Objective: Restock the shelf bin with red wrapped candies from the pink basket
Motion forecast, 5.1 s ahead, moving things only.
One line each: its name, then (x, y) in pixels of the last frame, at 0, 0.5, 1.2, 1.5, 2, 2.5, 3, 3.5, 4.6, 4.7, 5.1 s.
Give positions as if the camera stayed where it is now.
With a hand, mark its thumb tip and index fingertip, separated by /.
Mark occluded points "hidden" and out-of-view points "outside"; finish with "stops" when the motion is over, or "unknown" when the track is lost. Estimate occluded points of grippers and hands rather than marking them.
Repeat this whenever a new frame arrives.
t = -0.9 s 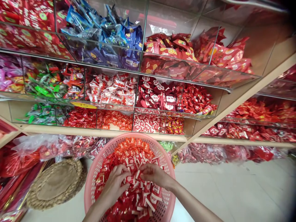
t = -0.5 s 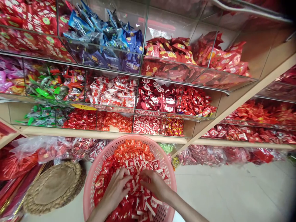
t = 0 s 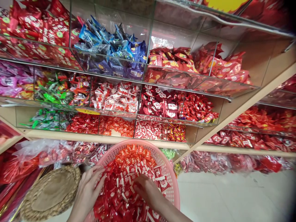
handful of red and white wrapped candies: (136, 184) (154, 139) (157, 132) (158, 130) hidden hidden hidden hidden hidden hidden hidden
left hand: (104, 178)/(105, 171) (101, 175)/(99, 164) (101, 175)/(99, 164) (101, 175)/(101, 166) stops
right hand: (136, 187)/(134, 187) (153, 139)/(151, 139) (157, 134)/(155, 134) (157, 133)/(155, 133) (151, 127)/(153, 131) (146, 166)/(151, 169) (139, 175)/(145, 179) (156, 162)/(158, 165) (144, 169)/(146, 171) (146, 165)/(149, 169) (150, 165)/(155, 170)

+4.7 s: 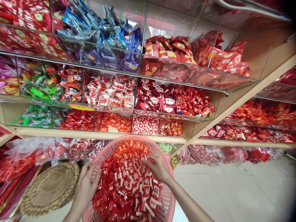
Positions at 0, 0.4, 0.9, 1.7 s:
right hand: (143, 160)/(146, 164) (148, 160)/(152, 165) (157, 172)/(161, 174) (152, 162)/(152, 165)

